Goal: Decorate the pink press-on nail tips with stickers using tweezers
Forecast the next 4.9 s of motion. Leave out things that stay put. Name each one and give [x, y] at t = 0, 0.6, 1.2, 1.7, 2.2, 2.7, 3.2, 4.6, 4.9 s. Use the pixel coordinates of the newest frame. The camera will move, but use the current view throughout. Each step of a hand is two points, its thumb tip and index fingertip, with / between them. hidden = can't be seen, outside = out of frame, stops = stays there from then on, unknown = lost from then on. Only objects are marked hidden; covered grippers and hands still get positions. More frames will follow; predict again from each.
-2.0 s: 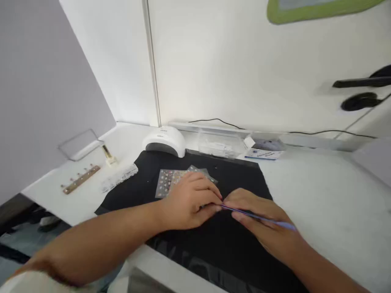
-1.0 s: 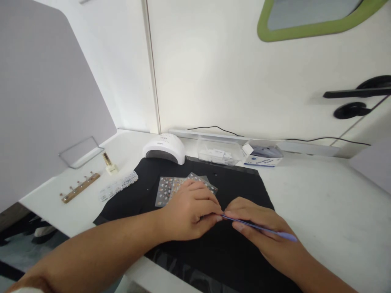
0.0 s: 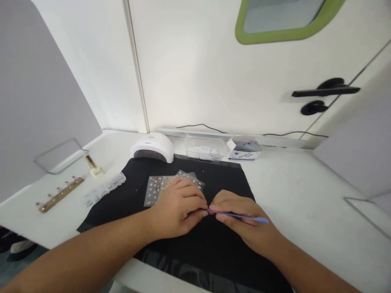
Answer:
left hand: [206, 210]/[207, 211] [204, 213]/[205, 213] [205, 217]/[201, 220] [205, 218]/[198, 223] [205, 220]/[196, 224] [205, 221]/[193, 224] [204, 223]/[193, 229] stops
right hand: [215, 211]/[209, 212] [215, 217]/[207, 211] [214, 217]/[207, 214] [213, 219]/[207, 215] [211, 220]/[209, 220] stops

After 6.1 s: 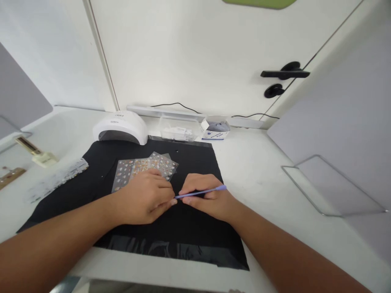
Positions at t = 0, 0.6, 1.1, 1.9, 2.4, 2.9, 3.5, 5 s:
purple tweezers: [199, 193] [198, 193] [199, 191] [201, 188] [203, 192] [208, 197] stops
left hand: [175, 199]/[166, 205] [175, 200]/[165, 205] [175, 197]/[166, 203] [178, 199]/[166, 201] [180, 205]/[168, 203] [182, 206]/[169, 207] [183, 206]/[168, 207] [180, 200]/[176, 199]
right hand: [181, 198]/[179, 200] [181, 199]/[180, 200] [181, 196]/[178, 198] [182, 193]/[182, 198] [182, 201]/[183, 207] [181, 199]/[194, 213] [181, 198]/[194, 212] [182, 194]/[194, 207]

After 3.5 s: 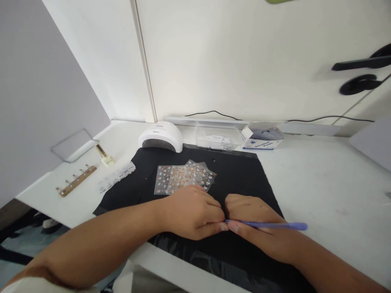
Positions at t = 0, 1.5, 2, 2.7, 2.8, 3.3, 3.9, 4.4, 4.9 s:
purple tweezers: [263, 225] [263, 221] [262, 222] [261, 221] [260, 220] [259, 220] [261, 216] [261, 211] [261, 206]
left hand: [228, 227]/[210, 225] [223, 220]/[218, 218] [223, 220]/[218, 219] [222, 220]/[217, 219] [222, 220]/[218, 219] [223, 223]/[217, 218] [222, 215]/[214, 215] [221, 213]/[212, 213] [218, 206]/[210, 209]
right hand: [227, 218]/[243, 238] [229, 214]/[242, 232] [229, 215]/[241, 234] [228, 215]/[233, 225] [227, 216]/[233, 226] [226, 217]/[232, 227] [232, 211]/[233, 224] [233, 206]/[243, 222] [239, 200]/[247, 220]

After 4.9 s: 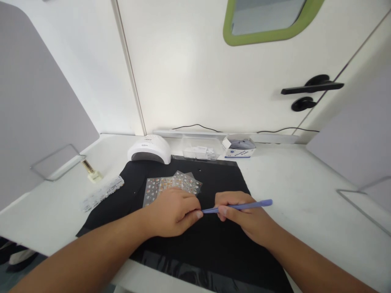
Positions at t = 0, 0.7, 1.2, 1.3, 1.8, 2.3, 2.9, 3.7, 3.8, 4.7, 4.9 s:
right hand: [216, 204]/[226, 222] [217, 203]/[226, 219] [218, 202]/[226, 218] [218, 202]/[226, 218] [213, 207]/[222, 223] [215, 204]/[224, 221] [217, 204]/[225, 221] [210, 211]/[218, 223] [209, 212]/[214, 223] [210, 211]/[213, 220] [214, 206]/[220, 219]

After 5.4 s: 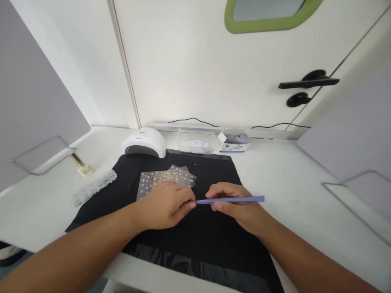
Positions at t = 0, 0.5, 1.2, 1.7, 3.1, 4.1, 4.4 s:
purple tweezers: [229, 199] [228, 198] [228, 196] [226, 197] [220, 189] [211, 186] [209, 186]
left hand: [194, 203]/[191, 205] [194, 205]/[191, 205] [192, 199]/[191, 203] [190, 196]/[188, 202] [188, 194]/[182, 205] [183, 189]/[178, 202] [181, 186]/[177, 201]
right hand: [210, 203]/[204, 197] [214, 199]/[209, 201] [215, 200]/[210, 195] [212, 204]/[209, 193] [230, 180]/[217, 184] [237, 173]/[231, 189] [235, 170]/[240, 199]

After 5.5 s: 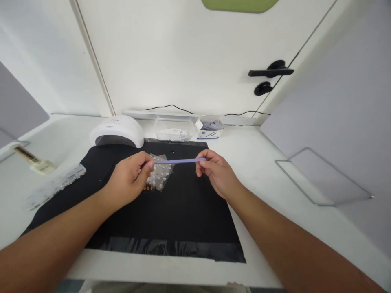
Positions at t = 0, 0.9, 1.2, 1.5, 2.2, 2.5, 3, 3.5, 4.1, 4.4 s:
purple tweezers: [179, 161] [177, 161] [177, 162] [177, 163] [172, 167] [173, 168] [177, 171] [180, 175] stops
left hand: [152, 163]/[151, 170] [154, 164]/[155, 165] [154, 164]/[155, 164] [153, 162]/[153, 165] [150, 163]/[147, 171] [150, 161]/[143, 176] [153, 164]/[151, 173] [155, 169]/[158, 173] [158, 168]/[163, 170] [159, 169]/[164, 173]
right hand: [199, 161]/[199, 161] [199, 160]/[201, 158] [198, 159]/[199, 159] [197, 159]/[199, 159] [190, 169]/[191, 169] [188, 174]/[187, 173] [190, 176]/[187, 174] [191, 179]/[187, 178] stops

